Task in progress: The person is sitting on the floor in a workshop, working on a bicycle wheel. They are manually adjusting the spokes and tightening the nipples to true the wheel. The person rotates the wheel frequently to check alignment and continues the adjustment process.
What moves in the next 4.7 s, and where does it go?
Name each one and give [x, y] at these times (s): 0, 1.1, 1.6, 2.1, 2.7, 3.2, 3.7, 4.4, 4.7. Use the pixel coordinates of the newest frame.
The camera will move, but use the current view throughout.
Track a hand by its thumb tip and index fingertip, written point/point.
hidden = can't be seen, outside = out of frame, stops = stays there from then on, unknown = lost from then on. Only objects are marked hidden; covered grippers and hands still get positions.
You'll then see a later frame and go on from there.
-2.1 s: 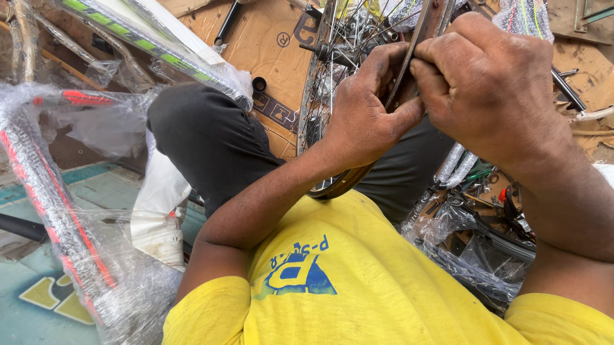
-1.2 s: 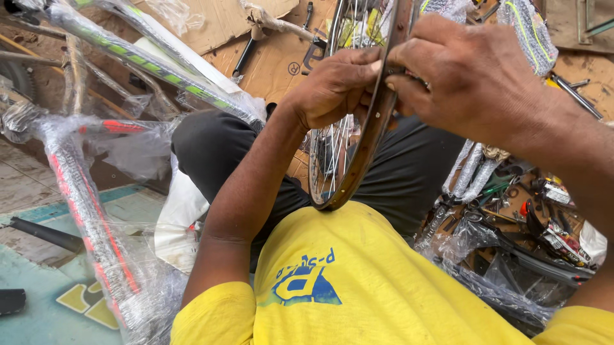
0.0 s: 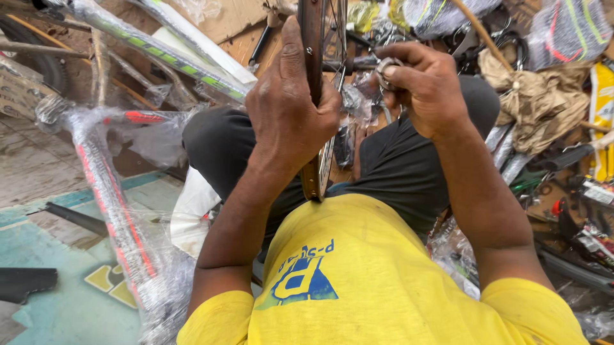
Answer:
spoked bicycle wheel with brown rim: [324, 65] [323, 51] [322, 48] [327, 45] [331, 46] [335, 49] [327, 56] [320, 55] [317, 55]
small round metal spoke wrench: [388, 73] hidden hidden [320, 79] [322, 87] [332, 99] [332, 95] [332, 90] [328, 90]
left hand: [322, 83]/[282, 16] [324, 86]/[307, 53] [321, 86]/[305, 56] [323, 86]/[308, 59] [333, 91]/[315, 66] [338, 107]/[320, 89] [341, 103]/[318, 83] [334, 97]/[310, 78] [333, 96]/[310, 80]
right hand: [392, 67]/[382, 47] [323, 56]/[323, 36] [319, 66]/[309, 51] [290, 73]/[288, 60] [305, 89]/[304, 81] [317, 102]/[319, 85] [305, 97]/[306, 80] [314, 83]/[316, 72] [339, 98]/[336, 80]

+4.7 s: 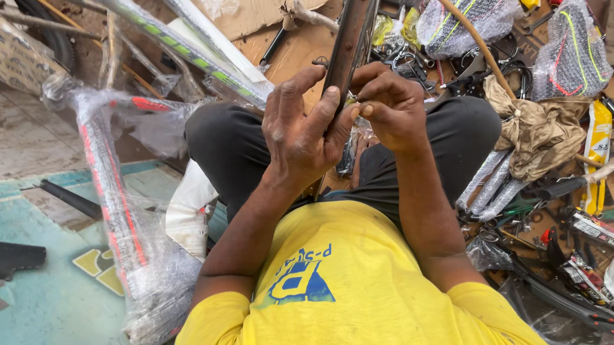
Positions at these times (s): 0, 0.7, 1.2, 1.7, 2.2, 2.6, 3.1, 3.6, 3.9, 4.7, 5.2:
spoked bicycle wheel with brown rim: [345, 65] [344, 61] [350, 64] [356, 69] [359, 66] [359, 69] [363, 66] [365, 69] [364, 70] [370, 73] [369, 75]
left hand: [356, 107]/[336, 89] [356, 107]/[337, 89] [355, 110]/[338, 94] [355, 116]/[335, 100] [349, 116]/[331, 101] [347, 116]/[331, 102] [355, 121]/[334, 102] [358, 123]/[339, 106] stops
right hand: [361, 110]/[360, 91] [324, 93]/[331, 75] [326, 105]/[324, 87] [328, 117]/[324, 90] [349, 119]/[349, 103] [330, 123]/[329, 91] [344, 111]/[350, 96] [347, 108]/[345, 90] [346, 120]/[338, 97] [358, 121]/[353, 99] [361, 125]/[357, 102]

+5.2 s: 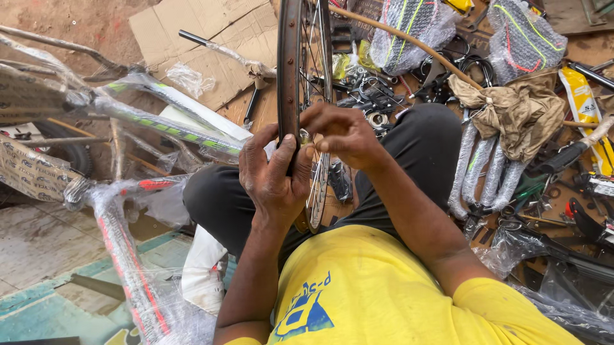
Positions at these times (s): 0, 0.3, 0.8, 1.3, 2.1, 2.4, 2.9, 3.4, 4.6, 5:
spoked bicycle wheel with brown rim: [305, 107] [302, 108] [305, 108] [305, 106] [309, 113] [310, 117] [308, 120] [299, 124] [312, 117] [312, 114]
left hand: [312, 146]/[293, 138] [313, 148]/[292, 138] [312, 146]/[291, 137] [313, 151]/[296, 140] [313, 149]/[291, 147] [313, 153]/[293, 150] [315, 151]/[295, 148] [309, 149]/[291, 144] [321, 152]/[301, 145] [319, 154]/[299, 147]
right hand: [316, 147]/[307, 130] [286, 147]/[284, 135] [284, 146]/[283, 132] [310, 141]/[302, 131] [304, 139]/[293, 129] [306, 152]/[301, 136] [310, 142]/[298, 130] [311, 151]/[305, 139] [291, 149]/[291, 133] [314, 158]/[309, 144]

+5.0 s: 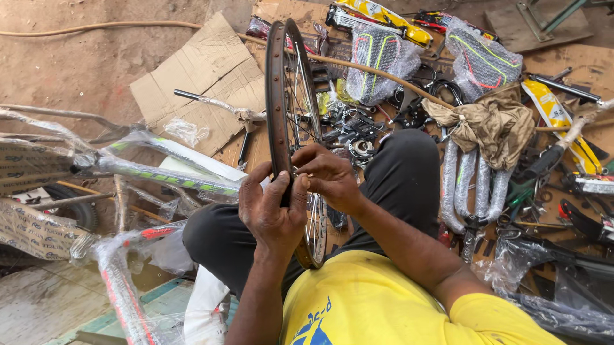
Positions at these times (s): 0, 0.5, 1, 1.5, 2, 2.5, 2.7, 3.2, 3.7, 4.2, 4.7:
small round metal spoke wrench: [296, 172] [292, 168] [295, 169] [301, 177] [301, 181] [298, 188] [297, 187] [296, 189] [295, 180] stops
left hand: [306, 179]/[288, 174] [299, 177]/[282, 174] [280, 173]/[284, 156] [284, 181]/[288, 163] [286, 185]/[285, 165] [281, 182]/[281, 163] [280, 183]/[280, 164] [279, 184]/[281, 165] [279, 176]/[282, 160] [278, 174]/[279, 157] [282, 178]/[282, 157]
right hand: [303, 183]/[298, 171] [287, 178]/[284, 160] [296, 168]/[286, 162] [308, 190]/[300, 174] [304, 202]/[289, 175] [286, 188]/[282, 175] [298, 201]/[294, 182] [295, 193]/[291, 176] [293, 181]/[295, 167] [297, 188]/[291, 175] [299, 198]/[286, 164]

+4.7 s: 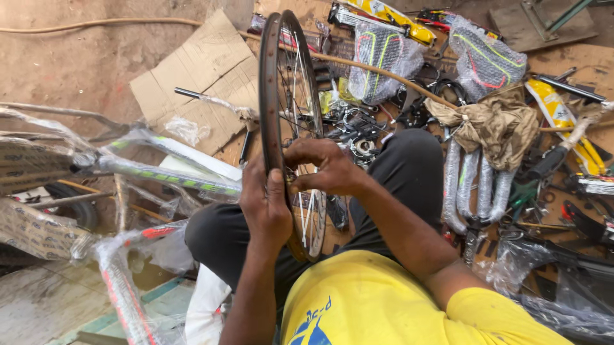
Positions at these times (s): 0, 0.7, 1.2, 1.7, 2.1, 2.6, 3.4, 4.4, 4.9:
spoked bicycle wheel with brown rim: [293, 139] [299, 129] [313, 138] [332, 133] [335, 134] [336, 134] [329, 128] stops
small round metal spoke wrench: [291, 176] [287, 169] [281, 169] [295, 150] [298, 151] [295, 159] [308, 155] [302, 161] [313, 162]
left hand: [275, 170]/[275, 149] [273, 165]/[273, 145] [277, 163]/[282, 148] [285, 143]/[294, 127] [292, 145]/[302, 130] [288, 148]/[295, 133] [294, 150]/[300, 137] [291, 152]/[298, 132] [296, 152]/[303, 132]
right hand: [294, 190]/[279, 157] [289, 184]/[280, 153] [284, 184]/[276, 149] [295, 167]/[294, 128] [288, 155]/[292, 132] [298, 173]/[278, 139] [312, 167]/[303, 154] [306, 172]/[283, 151] [294, 153]/[307, 151]

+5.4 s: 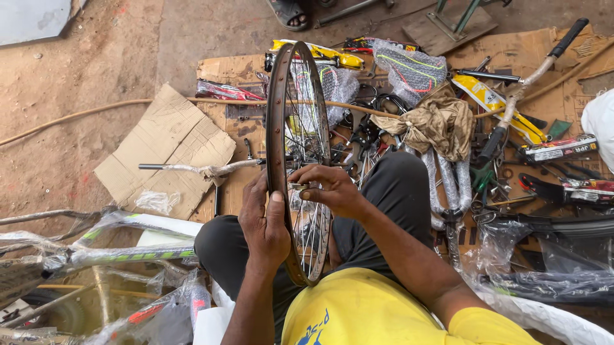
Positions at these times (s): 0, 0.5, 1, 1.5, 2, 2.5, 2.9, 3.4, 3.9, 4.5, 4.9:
small round metal spoke wrench: [298, 187] [295, 195] [292, 197] [288, 186] [282, 184] [282, 186] [298, 193] [288, 194] [277, 196] [275, 192] [274, 189]
left hand: [274, 193]/[275, 172] [275, 190]/[274, 170] [274, 193]/[274, 173] [269, 195]/[270, 175] [274, 189]/[278, 172] [269, 186]/[273, 168] [279, 190]/[281, 172] [260, 188]/[265, 169] [260, 188]/[263, 171] [259, 190]/[263, 169] [259, 184]/[260, 167]
right hand: [302, 197]/[298, 184] [285, 207]/[279, 176] [272, 197]/[285, 191] [293, 195]/[289, 180] [287, 191]/[274, 177] [290, 195]/[281, 179] [294, 203]/[294, 192] [273, 199]/[277, 183] [278, 204]/[271, 188] [252, 186]/[251, 196] [281, 197]/[272, 184]

